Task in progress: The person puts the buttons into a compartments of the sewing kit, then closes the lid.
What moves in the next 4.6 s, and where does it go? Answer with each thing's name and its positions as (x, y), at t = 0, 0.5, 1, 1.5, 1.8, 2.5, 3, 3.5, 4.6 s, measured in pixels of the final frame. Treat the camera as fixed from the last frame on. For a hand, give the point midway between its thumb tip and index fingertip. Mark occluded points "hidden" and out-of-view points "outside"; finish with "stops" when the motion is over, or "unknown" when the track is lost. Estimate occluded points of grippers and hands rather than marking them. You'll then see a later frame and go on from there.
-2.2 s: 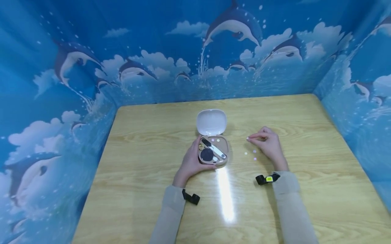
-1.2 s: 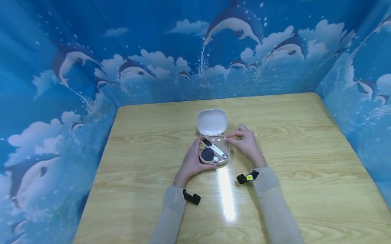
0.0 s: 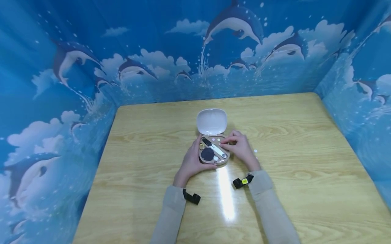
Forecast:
right hand: (220, 144) (220, 144) (226, 141) (238, 140) (247, 140) (257, 146) (257, 150) stops

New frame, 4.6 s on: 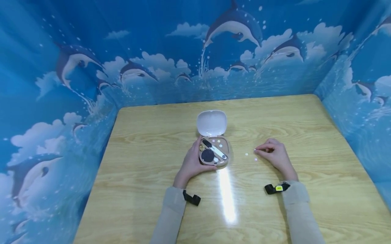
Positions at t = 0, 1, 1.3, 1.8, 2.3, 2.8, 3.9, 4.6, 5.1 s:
small white button: (255, 150) (248, 142) (244, 139) (234, 138) (228, 139) (223, 141) stops
right hand: (256, 150) (250, 143) (244, 139) (235, 138) (228, 139) (223, 141) (222, 143) (228, 137) (239, 137)

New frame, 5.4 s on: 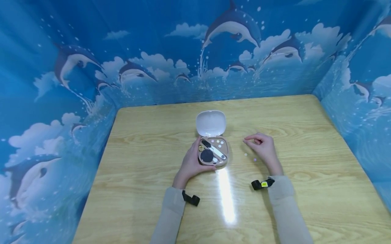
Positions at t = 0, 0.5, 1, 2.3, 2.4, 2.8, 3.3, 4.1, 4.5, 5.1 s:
small cream button: (246, 155) (246, 155) (246, 155) (245, 153) (245, 153) (246, 152) (246, 149) (240, 146) (235, 144) (227, 145)
right hand: (245, 140) (246, 148) (244, 153) (246, 153) (245, 153) (246, 153) (246, 150) (241, 147) (236, 145) (227, 146)

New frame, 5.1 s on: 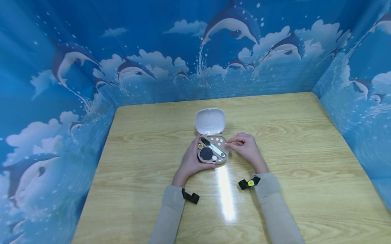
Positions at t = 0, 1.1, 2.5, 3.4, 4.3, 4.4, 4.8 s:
right hand: (226, 144) (222, 146) (238, 142) (248, 149) (254, 158) stops

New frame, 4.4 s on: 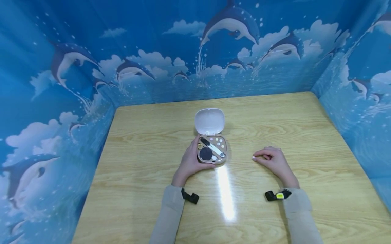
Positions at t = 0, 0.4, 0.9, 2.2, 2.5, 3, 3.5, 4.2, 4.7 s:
small pale pink button: (254, 158) (253, 158) (253, 157) (248, 147) (245, 143) (233, 137) (224, 135) (217, 139) (214, 140)
right hand: (253, 158) (253, 157) (254, 157) (249, 148) (245, 144) (234, 137) (225, 136) (217, 140) (213, 141)

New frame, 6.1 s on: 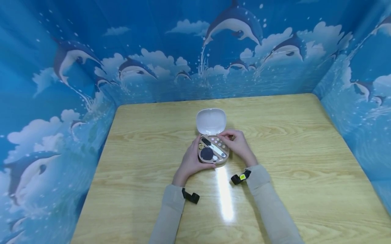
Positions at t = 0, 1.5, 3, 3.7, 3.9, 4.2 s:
white sewing kit lid: (211, 121) (212, 124) (213, 144) stops
right hand: (218, 137) (226, 118) (223, 149) (218, 153) stops

